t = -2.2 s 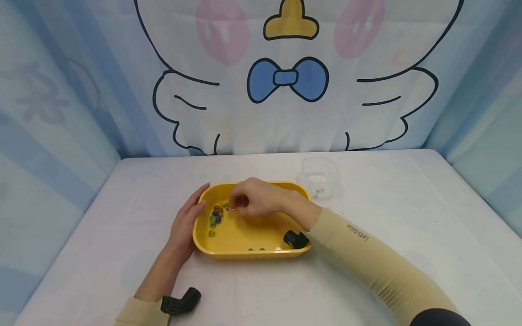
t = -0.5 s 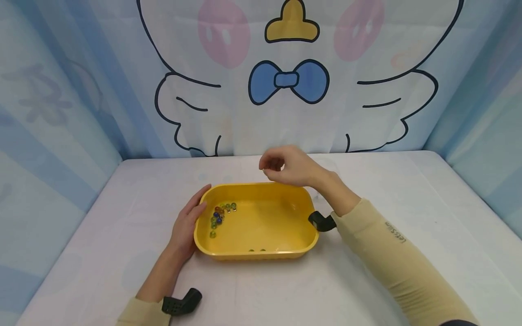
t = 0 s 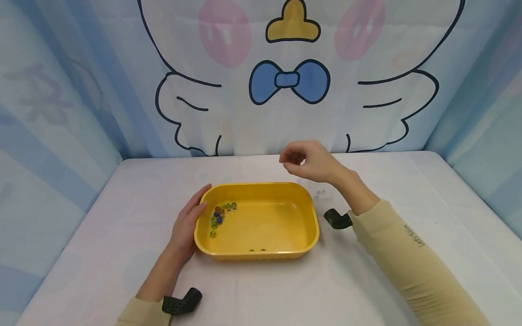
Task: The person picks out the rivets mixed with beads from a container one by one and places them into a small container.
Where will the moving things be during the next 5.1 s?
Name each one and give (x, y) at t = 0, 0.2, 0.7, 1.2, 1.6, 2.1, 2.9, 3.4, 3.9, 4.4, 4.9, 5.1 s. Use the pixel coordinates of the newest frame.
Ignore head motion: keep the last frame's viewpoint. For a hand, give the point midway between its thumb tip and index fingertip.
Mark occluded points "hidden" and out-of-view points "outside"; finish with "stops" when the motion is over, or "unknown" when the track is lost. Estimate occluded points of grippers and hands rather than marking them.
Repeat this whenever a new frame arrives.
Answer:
small silver rivet: (281, 163) (290, 162) (304, 164) (312, 167) hidden hidden hidden hidden hidden hidden hidden hidden
right hand: (284, 165) (292, 164) (307, 166) (315, 169) (317, 169) (316, 166) (297, 155) (283, 152) (265, 156) (249, 169) (239, 180) (238, 184)

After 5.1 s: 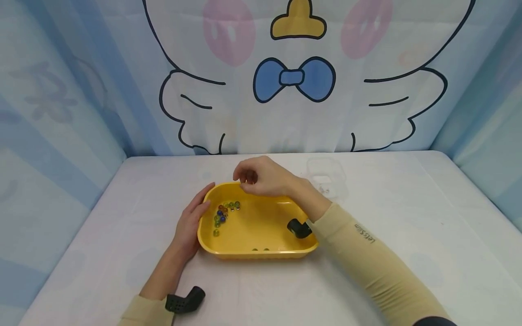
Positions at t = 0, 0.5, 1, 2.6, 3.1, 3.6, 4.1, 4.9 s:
small silver rivet: hidden hidden hidden (228, 221) (230, 220) (231, 221) (231, 215) (237, 198)
right hand: (241, 183) (236, 195) (233, 204) (231, 221) (235, 222) (235, 222) (234, 217) (241, 199)

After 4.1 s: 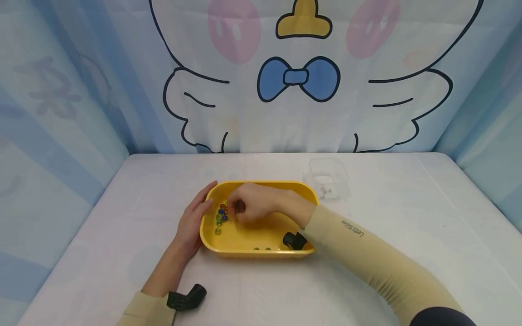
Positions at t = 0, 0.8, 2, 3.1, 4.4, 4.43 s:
small silver rivet: (233, 215) (240, 198) (299, 160) (325, 162) hidden hidden
right hand: (237, 217) (244, 198) (302, 164) (328, 164) (304, 156) (303, 156)

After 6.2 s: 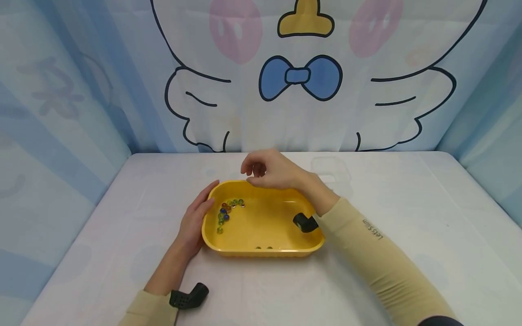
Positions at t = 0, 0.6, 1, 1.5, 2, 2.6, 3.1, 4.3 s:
right hand: (247, 177) (239, 192) (234, 201) (233, 208) (230, 212) (230, 217) (232, 220) (234, 219)

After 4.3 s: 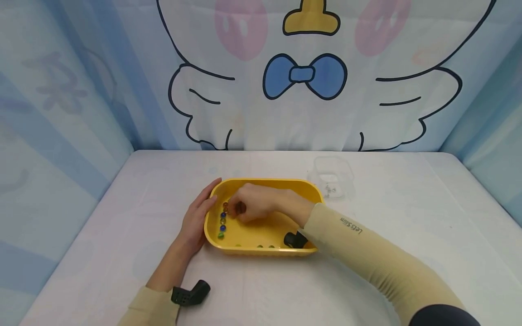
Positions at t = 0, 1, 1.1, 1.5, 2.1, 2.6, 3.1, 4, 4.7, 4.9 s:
small silver rivet: (234, 216) (243, 189) (245, 186) (258, 175) (292, 165) (313, 165) (326, 167) hidden hidden hidden
right hand: (236, 217) (247, 190) (249, 187) (263, 177) (296, 168) (317, 168) (328, 169) (326, 164) (305, 156) (298, 156)

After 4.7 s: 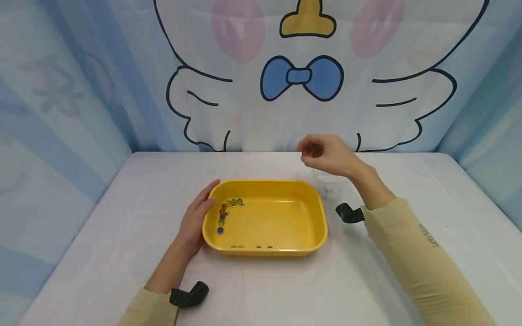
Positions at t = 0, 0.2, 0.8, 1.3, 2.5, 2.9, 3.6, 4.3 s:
right hand: (302, 157) (295, 156) (271, 160) (256, 172) (238, 199) (235, 205) (229, 212) (230, 216)

